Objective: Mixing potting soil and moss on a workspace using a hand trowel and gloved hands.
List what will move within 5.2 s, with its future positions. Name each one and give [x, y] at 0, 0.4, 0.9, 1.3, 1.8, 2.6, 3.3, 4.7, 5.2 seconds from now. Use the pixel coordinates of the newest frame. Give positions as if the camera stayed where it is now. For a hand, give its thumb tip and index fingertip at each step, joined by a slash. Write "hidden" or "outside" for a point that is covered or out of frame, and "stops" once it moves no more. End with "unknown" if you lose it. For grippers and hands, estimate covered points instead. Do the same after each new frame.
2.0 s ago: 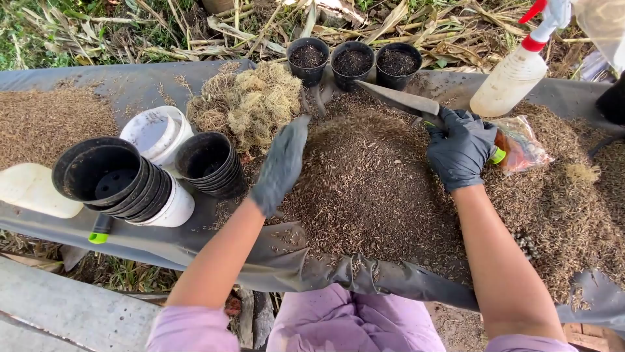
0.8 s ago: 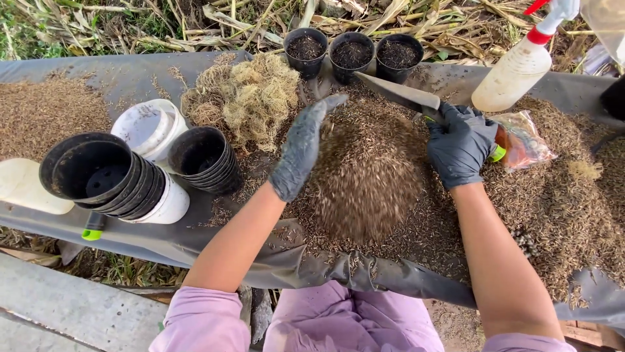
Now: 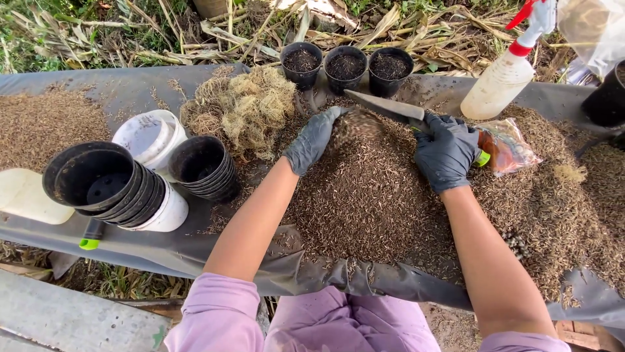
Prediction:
hand trowel with green and black handle: [410, 114] [414, 113] [413, 115] [416, 113] [413, 114] [412, 119] [473, 122] [412, 151] [442, 268]
left hand: [355, 120]/[344, 114] [374, 154]/[389, 135] [357, 231]/[378, 190] [330, 204]/[350, 191] [367, 179]/[376, 150] [321, 209]/[282, 170] [322, 155]/[306, 121] [290, 146]/[292, 117] [284, 145]/[295, 125]
right hand: [414, 128]/[420, 117] [416, 128]/[425, 115] [414, 127]/[423, 117] [414, 126]/[424, 114] [415, 131]/[423, 118] [418, 135]/[426, 117] [477, 143]/[489, 127] [419, 167]/[416, 150] [466, 275]/[447, 255]

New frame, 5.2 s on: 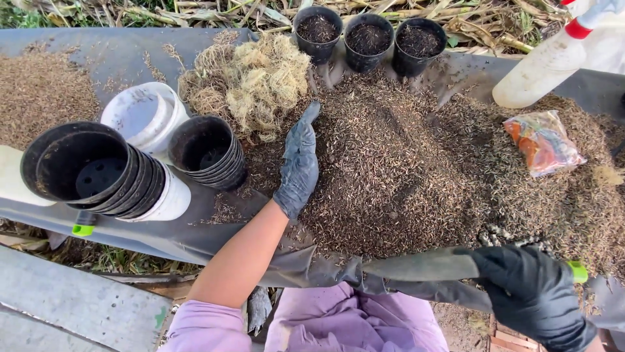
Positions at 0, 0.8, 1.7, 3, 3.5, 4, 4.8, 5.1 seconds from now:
hand trowel with green and black handle: [461, 265] [435, 156] [439, 125] [445, 90] [432, 111] [397, 79] [468, 108] [446, 126]
pile of dark potting soil mixed with husks: [379, 171] [369, 185] [376, 179] [380, 174] [378, 178] [378, 176] [386, 179] [381, 180]
left hand: [303, 129]/[314, 105] [297, 131]/[324, 105] [329, 134]/[327, 109] [324, 125]/[313, 110] [338, 129]/[323, 109] [319, 129]/[312, 103] [311, 129]/[310, 102] [336, 130]/[316, 109]
right hand: [487, 273]/[468, 252] [447, 175]/[440, 164] [438, 146]/[447, 142] [449, 109]/[458, 97] [430, 132]/[434, 119] [403, 92]/[401, 82] [465, 125]/[475, 113] [438, 152]/[447, 144]

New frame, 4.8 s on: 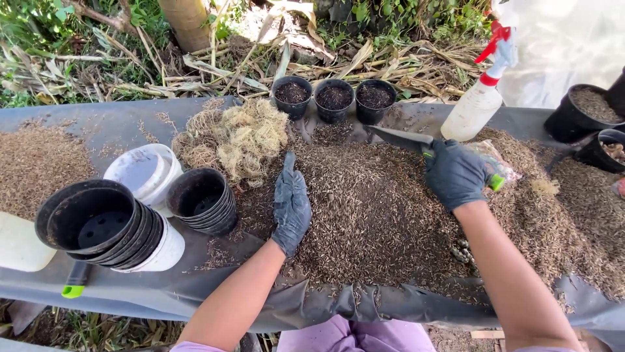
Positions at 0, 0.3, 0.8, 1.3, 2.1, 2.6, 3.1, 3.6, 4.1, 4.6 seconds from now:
hand trowel with green and black handle: [424, 146] [409, 161] [388, 172] [467, 223] [461, 231] [457, 233] [458, 232] [456, 234] [403, 276] [396, 205]
pile of dark potting soil mixed with husks: [366, 213] [362, 214] [356, 212] [354, 210] [365, 214] [358, 216] [360, 214] [361, 211] [356, 202] [360, 208]
left hand: [295, 173]/[292, 151] [317, 172]/[298, 157] [308, 171]/[303, 147] [291, 243]/[259, 214] [307, 189]/[296, 166] [306, 154]/[312, 144] [328, 148]/[329, 145] [323, 221]/[301, 182] [295, 236]/[297, 209] [326, 211]/[307, 168]
right hand: [424, 160]/[431, 149] [406, 183]/[413, 176] [401, 188]/[401, 165] [475, 251]/[481, 231] [462, 249]/[469, 242] [461, 255]/[475, 238] [462, 254]/[470, 239] [455, 259]/[467, 237] [414, 291]/[413, 265] [409, 221]/[403, 202]

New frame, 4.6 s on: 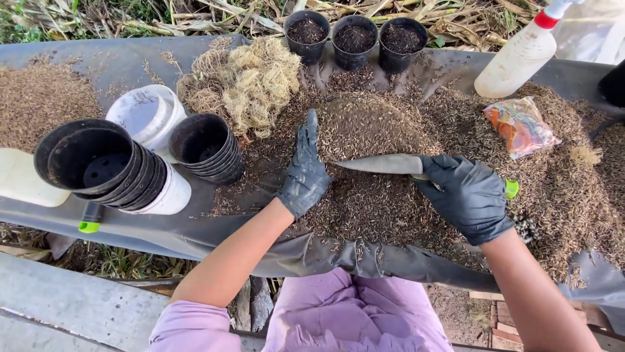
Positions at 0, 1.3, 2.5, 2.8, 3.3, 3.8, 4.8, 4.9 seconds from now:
hand trowel with green and black handle: [410, 165] [448, 146] [402, 98] [405, 128] [464, 198] [418, 235] [419, 163] [449, 161]
left hand: [335, 167]/[316, 119] [329, 149]/[300, 117] [313, 148]/[306, 122] [318, 151]/[307, 120] [296, 146]/[298, 116] [293, 145]/[299, 118] [316, 149]/[318, 117] [312, 148]/[311, 114]
right hand: [422, 183]/[419, 163] [449, 164]/[459, 161] [408, 118]/[412, 106] [426, 141]/[418, 125] [470, 209]/[473, 194] [431, 249]/[419, 219] [431, 179]/[438, 172] [453, 185]/[454, 179]

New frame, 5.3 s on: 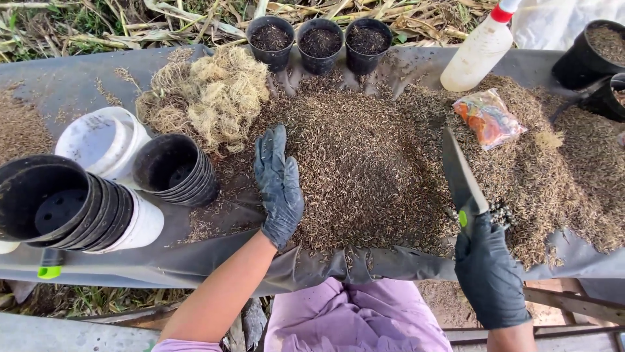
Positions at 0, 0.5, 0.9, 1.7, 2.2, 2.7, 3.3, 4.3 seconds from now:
hand trowel with green and black handle: [470, 202] [418, 177] [439, 133] [401, 119] [381, 158] [381, 214] [364, 184] [406, 189]
pile of dark potting soil mixed with husks: [353, 171] [353, 173] [347, 170] [345, 175] [349, 179] [344, 182] [341, 181] [351, 176]
left hand: [289, 162]/[279, 128] [295, 158]/[282, 135] [294, 157]/[277, 133] [288, 158]/[276, 133] [279, 159]/[264, 134] [252, 193]/[253, 164] [235, 214]/[242, 184] [296, 194]/[280, 169]
right hand: [465, 231]/[479, 214] [406, 209]/[417, 195] [434, 167]/[447, 146] [405, 155]/[412, 126] [417, 168]/[386, 142] [386, 216]/[420, 211] [364, 197]/[388, 178] [414, 199]/[423, 179]

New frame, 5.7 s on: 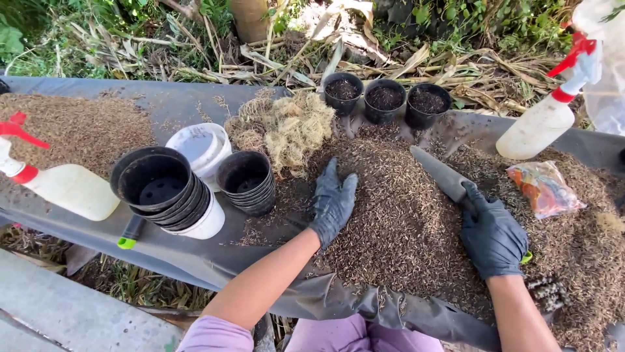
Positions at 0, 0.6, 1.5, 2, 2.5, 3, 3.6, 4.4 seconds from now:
hand trowel with green and black handle: [461, 190] [463, 191] [463, 194] [487, 183] [468, 177] [463, 178] [431, 149] [457, 168]
left hand: [353, 173]/[339, 157] [350, 167]/[351, 147] [399, 188]/[409, 169] [343, 188]/[353, 164] [377, 140]/[372, 127] [392, 126]/[399, 132] [340, 190]/[326, 175] [350, 168]/[343, 154]
right hand: [468, 207]/[467, 181] [468, 214]/[467, 185] [471, 218]/[468, 187] [500, 201]/[496, 178] [469, 185]/[480, 188] [462, 188]/[474, 185] [437, 163]/[442, 160] [456, 174]/[471, 179]

